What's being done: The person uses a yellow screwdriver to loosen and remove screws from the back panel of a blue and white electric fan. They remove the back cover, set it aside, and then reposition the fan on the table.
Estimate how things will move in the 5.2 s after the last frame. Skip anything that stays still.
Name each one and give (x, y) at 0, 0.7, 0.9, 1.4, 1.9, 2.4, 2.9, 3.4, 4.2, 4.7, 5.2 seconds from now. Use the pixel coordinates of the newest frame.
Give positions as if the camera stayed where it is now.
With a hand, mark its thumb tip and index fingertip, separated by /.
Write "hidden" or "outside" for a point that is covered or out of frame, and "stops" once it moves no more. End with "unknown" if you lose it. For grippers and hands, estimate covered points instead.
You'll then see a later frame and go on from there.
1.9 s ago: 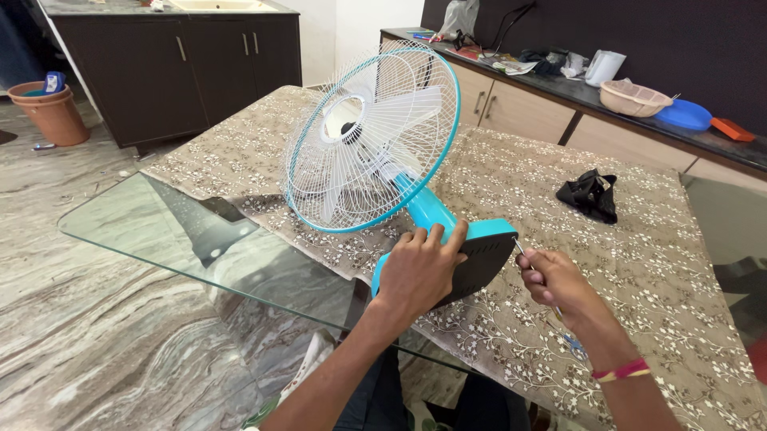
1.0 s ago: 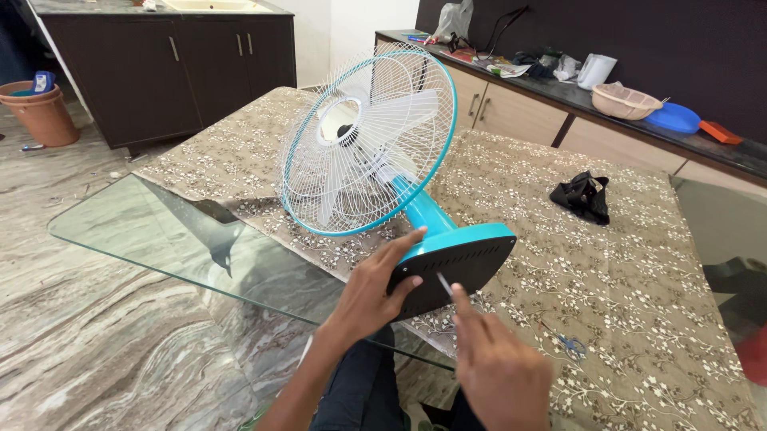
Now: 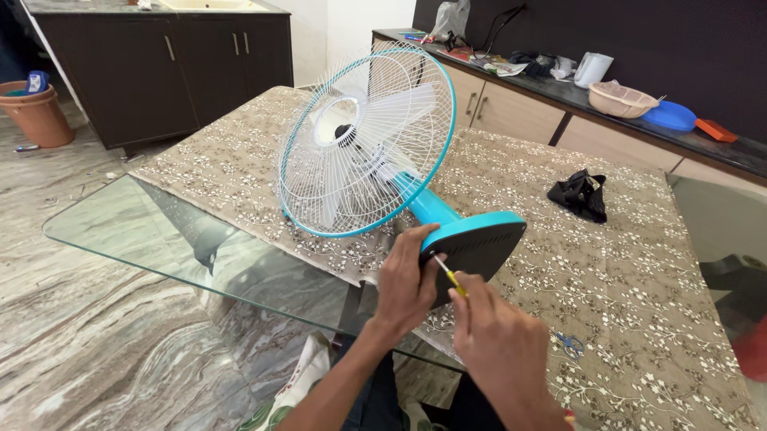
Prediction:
yellow screwdriver: (455, 283) (476, 287) (471, 289) (471, 293) stops
left hand: (436, 253)/(433, 224) (460, 262)/(455, 235) (459, 262)/(453, 238) (458, 263)/(450, 238) stops
right hand: (454, 293)/(463, 282) (479, 301)/(494, 301) (474, 303)/(489, 305) (468, 305)/(485, 303) (468, 303)/(482, 303) (467, 301)/(482, 309) (468, 296)/(481, 312) (468, 295)/(480, 316) (470, 294)/(479, 322) (471, 295)/(474, 326) (476, 294)/(472, 320)

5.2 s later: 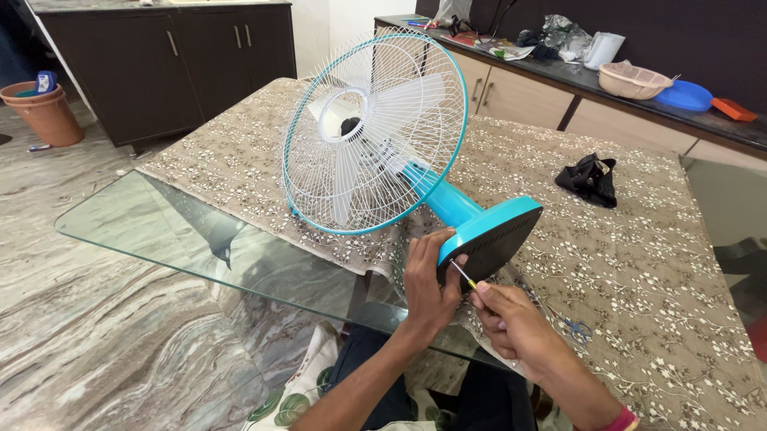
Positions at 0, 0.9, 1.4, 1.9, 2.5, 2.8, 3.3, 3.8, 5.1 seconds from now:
yellow screwdriver: (475, 286) (491, 315) (466, 333) (452, 336) (464, 328) (470, 328) (468, 326) (468, 325) (456, 319)
left hand: (461, 254)/(453, 231) (462, 270)/(439, 227) (440, 299)/(422, 264) (437, 287)/(420, 266) (435, 286)/(426, 259) (437, 298)/(429, 259) (431, 297)/(422, 257) (432, 298)/(422, 258) (432, 298)/(418, 262)
right hand: (485, 283)/(481, 309) (497, 304)/(482, 331) (467, 343)/(471, 329) (458, 342)/(460, 329) (464, 333)/(468, 320) (466, 330)/(471, 319) (466, 329)/(470, 317) (464, 330)/(469, 317) (465, 334)/(463, 321)

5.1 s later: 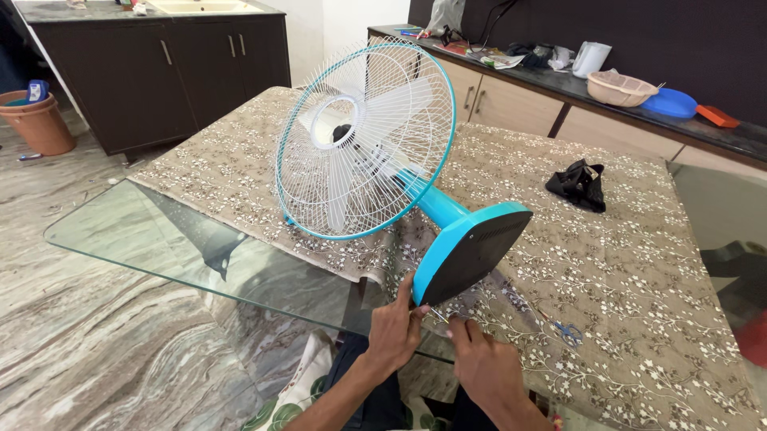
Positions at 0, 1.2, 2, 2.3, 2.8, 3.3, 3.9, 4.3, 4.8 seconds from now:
yellow screwdriver: (451, 324) (450, 322) (450, 322) (451, 323) (456, 326) (455, 327) (459, 346) (449, 326) (452, 325)
right hand: (459, 340)/(458, 327) (452, 323)/(449, 337) (452, 315)/(450, 340) (452, 315)/(451, 340) (453, 331)/(448, 325) (459, 340)/(448, 312) (453, 334)/(439, 335) (441, 329)/(434, 312) (456, 320)/(458, 340)

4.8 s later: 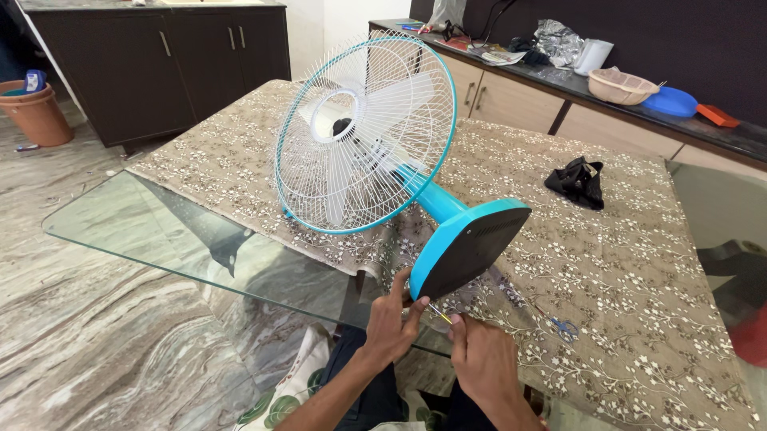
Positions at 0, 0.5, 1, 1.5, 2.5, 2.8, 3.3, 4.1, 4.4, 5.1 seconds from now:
right hand: (455, 317)/(456, 336) (441, 332)/(459, 323) (449, 328)/(454, 317) (453, 321)/(451, 321) (451, 325)/(459, 317) stops

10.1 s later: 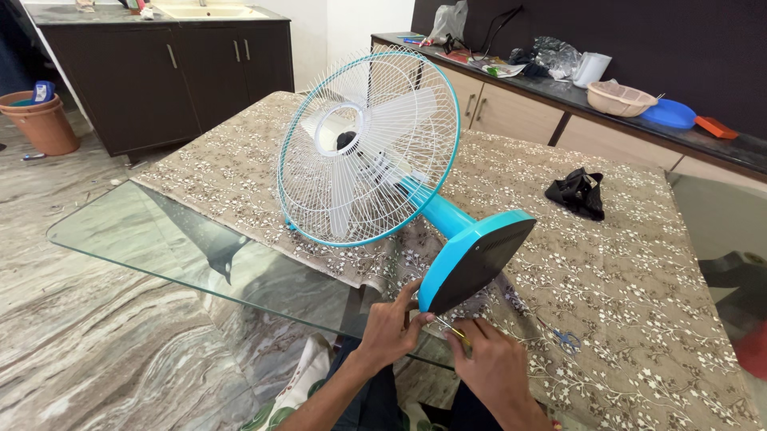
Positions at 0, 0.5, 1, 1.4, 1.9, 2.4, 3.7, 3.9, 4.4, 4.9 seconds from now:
yellow screwdriver: (459, 334) (455, 332) (453, 328) (453, 328) (452, 325) (451, 324) (526, 301) (539, 309) (542, 239) (573, 209)
left hand: (434, 315)/(421, 277) (432, 314)/(420, 281) (432, 314)/(418, 281) (431, 313)/(418, 280) (432, 314)/(418, 281) (430, 312)/(417, 282) (428, 297)/(415, 266) (430, 271)/(417, 248) (416, 293)/(399, 271) (504, 358)/(476, 287)
right hand: (452, 334)/(458, 327) (450, 332)/(451, 328) (452, 332)/(455, 326) (449, 325)/(451, 327) (450, 330)/(453, 323) (447, 325)/(451, 325) (519, 304)/(514, 294) (514, 292)/(513, 277) (518, 222)/(520, 211) (569, 180)/(549, 190)

